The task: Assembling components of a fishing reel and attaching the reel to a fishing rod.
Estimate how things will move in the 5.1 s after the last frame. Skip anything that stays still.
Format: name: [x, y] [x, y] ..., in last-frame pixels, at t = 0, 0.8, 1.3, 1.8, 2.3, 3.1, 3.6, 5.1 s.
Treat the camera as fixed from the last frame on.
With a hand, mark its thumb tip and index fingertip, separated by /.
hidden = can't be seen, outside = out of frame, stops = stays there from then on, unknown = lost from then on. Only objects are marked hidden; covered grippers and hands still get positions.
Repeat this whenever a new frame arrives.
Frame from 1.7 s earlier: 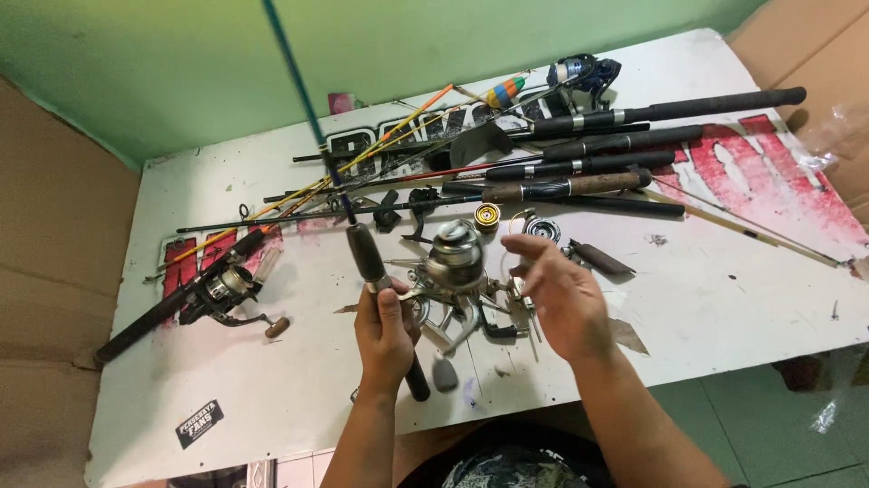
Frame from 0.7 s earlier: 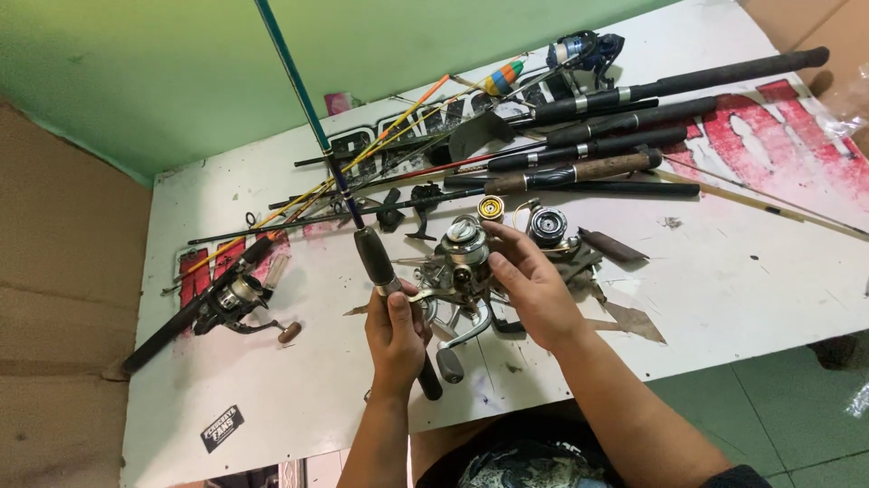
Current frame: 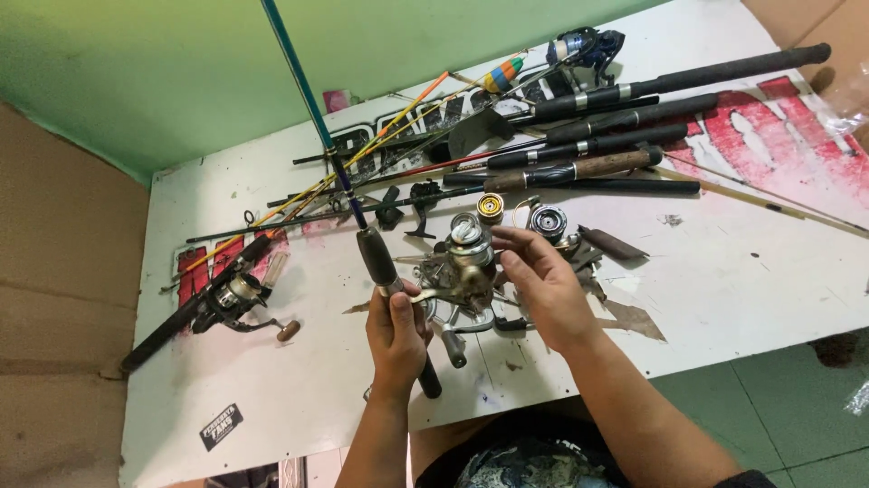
teal fishing rod with silver spinning reel: [459, 263] [459, 263] [456, 262] [460, 265] [461, 262] [456, 260] [460, 256] [426, 282]
left hand: [392, 295]/[416, 291] [387, 294]/[411, 289] [382, 294]/[409, 288] [389, 293]/[415, 288] [396, 291]/[415, 290] [392, 293]/[413, 291] [394, 292]/[415, 290] [384, 308]/[354, 272]
right hand: [502, 255]/[494, 227] [507, 259]/[503, 242] [493, 291]/[479, 250] [474, 280]/[476, 233] [494, 255]/[475, 221] [491, 264]/[477, 233] [493, 279]/[485, 237] [457, 325]/[446, 290]

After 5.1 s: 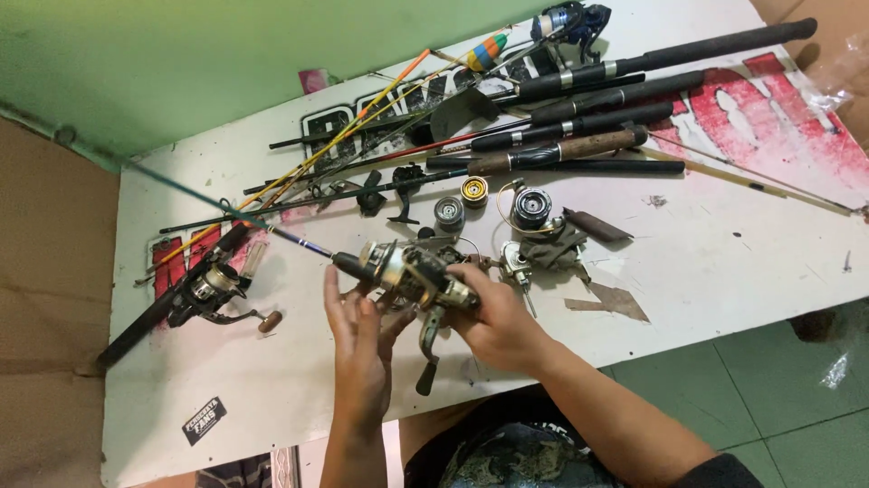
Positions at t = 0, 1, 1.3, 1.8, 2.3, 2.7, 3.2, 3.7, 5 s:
teal fishing rod with silver spinning reel: [407, 275] [358, 307] [366, 311] [386, 291] [393, 288] [391, 285] [386, 281] [387, 281] [383, 272]
grey cleaning rag: [550, 251] [545, 255] [530, 251] [406, 303] [424, 312] [422, 288] [424, 289] [424, 290] [423, 279]
left hand: [363, 304]/[333, 267] [347, 329]/[354, 277] [352, 334]/[364, 279] [392, 328]/[380, 265] [417, 327]/[396, 269] [418, 319]/[398, 267] [413, 315]/[395, 263] [410, 315]/[389, 257] [419, 293]/[385, 239]
right hand: [440, 318]/[428, 282] [540, 264]/[532, 242] [545, 266]/[542, 248] [425, 325]/[408, 306] [445, 324]/[435, 308] [441, 308]/[429, 287] [442, 312]/[435, 286] [442, 312]/[430, 286] [436, 295]/[427, 273]

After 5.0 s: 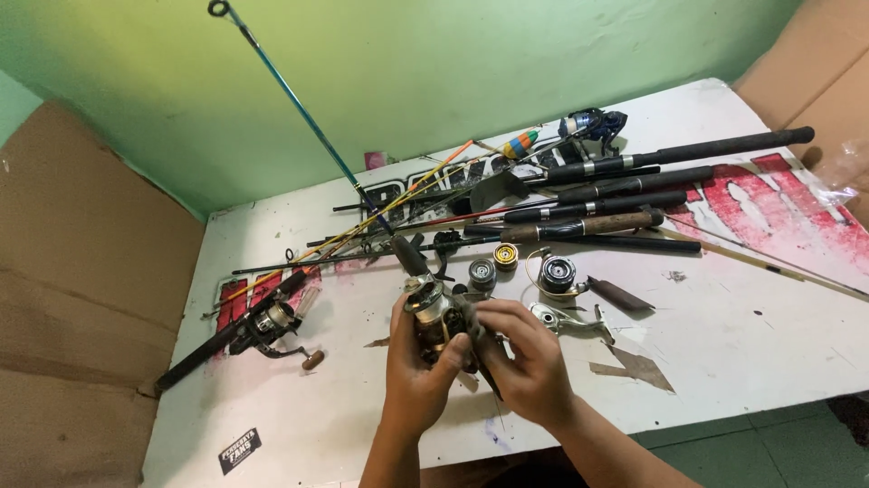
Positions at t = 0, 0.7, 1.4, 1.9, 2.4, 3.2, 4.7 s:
left hand: [461, 338]/[434, 289] [464, 343]/[439, 290] [454, 337]/[425, 290] [471, 357]/[441, 304] [438, 330]/[432, 299] [447, 354]/[429, 318] [434, 344]/[426, 314]
right hand: [476, 342]/[469, 321] [476, 352]/[477, 331] [484, 360]/[473, 339] [474, 342]/[472, 322] [465, 343]/[464, 328] [473, 338]/[465, 323] [474, 342]/[459, 315]

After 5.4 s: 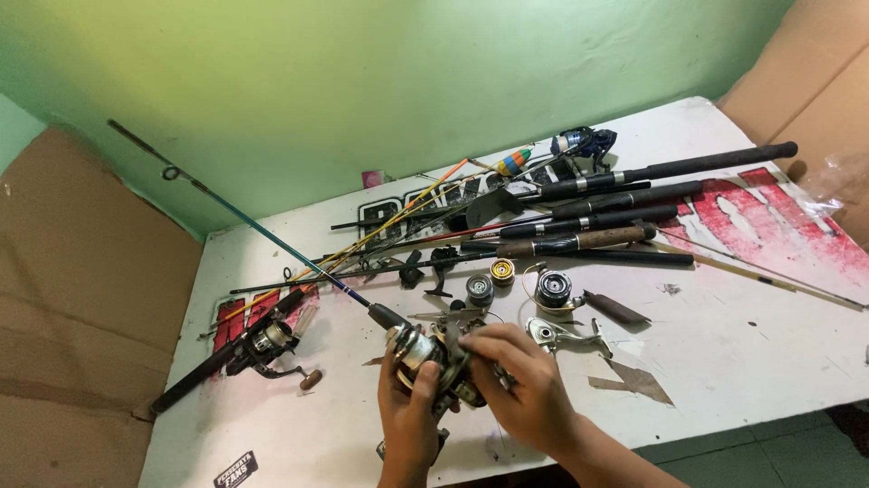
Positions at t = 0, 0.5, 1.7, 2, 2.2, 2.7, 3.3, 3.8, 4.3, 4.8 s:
teal fishing rod with silver spinning reel: [424, 355] [432, 359] [435, 352] [439, 350] [444, 352] [435, 339] [435, 316] stops
grey cleaning rag: [458, 338] [458, 343] [458, 347] [460, 342] [467, 342] [459, 334] [461, 313] [468, 304] [469, 304] [475, 309]
left hand: [428, 368]/[417, 334] [440, 375]/[423, 342] [444, 370]/[422, 332] [446, 370]/[424, 333] [454, 370]/[426, 331] [445, 355]/[433, 323] [446, 329]/[440, 303] [444, 329]/[443, 306] [437, 326]/[450, 308] [428, 331]/[447, 302]
right hand: [471, 361]/[464, 344] [473, 359]/[464, 341] [473, 366]/[469, 346] [473, 360]/[468, 344] [478, 355]/[474, 335] [473, 350]/[468, 336] [470, 325]/[465, 312] [478, 318]/[473, 303] [470, 335]/[465, 327] [464, 349]/[456, 339]

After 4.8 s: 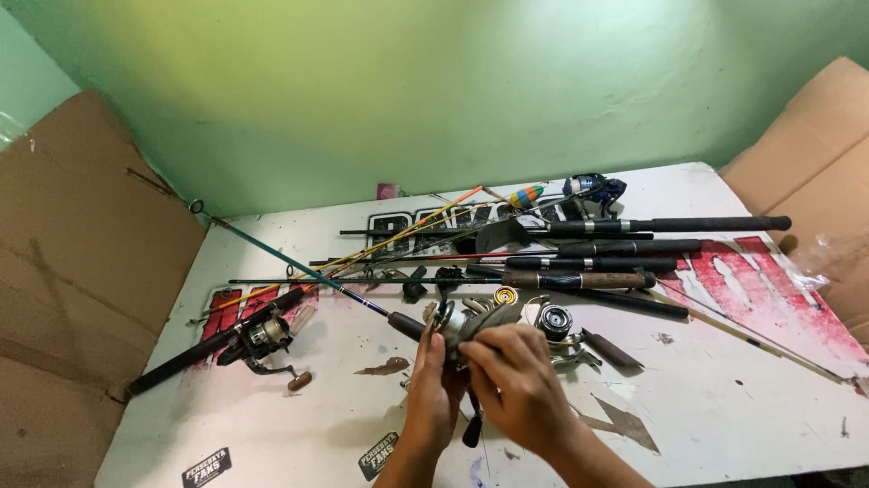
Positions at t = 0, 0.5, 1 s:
right hand: [471, 360]/[465, 349] [458, 374]/[452, 359] [464, 369]/[460, 360]

